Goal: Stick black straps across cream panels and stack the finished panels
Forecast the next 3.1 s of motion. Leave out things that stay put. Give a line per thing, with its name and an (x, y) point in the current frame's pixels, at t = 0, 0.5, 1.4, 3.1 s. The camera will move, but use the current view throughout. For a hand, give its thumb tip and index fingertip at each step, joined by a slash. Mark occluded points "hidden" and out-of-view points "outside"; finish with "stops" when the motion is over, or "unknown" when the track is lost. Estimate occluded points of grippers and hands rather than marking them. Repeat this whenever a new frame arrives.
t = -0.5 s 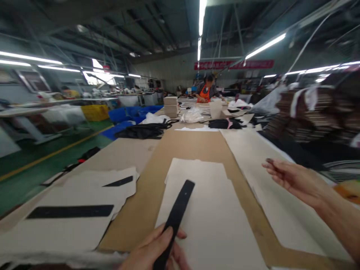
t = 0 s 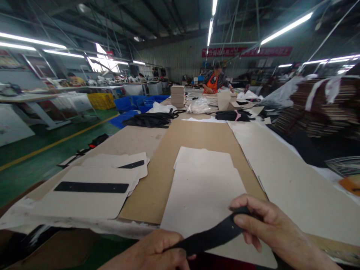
black strap: (209, 238) (205, 214) (207, 211) (214, 214)
left hand: (188, 255)/(191, 268) (171, 209)/(167, 212) (176, 207)/(172, 207) (177, 204)/(176, 207)
right hand: (232, 216)/(227, 211) (247, 217)/(249, 212) (248, 215)/(250, 209) (248, 224)/(248, 216)

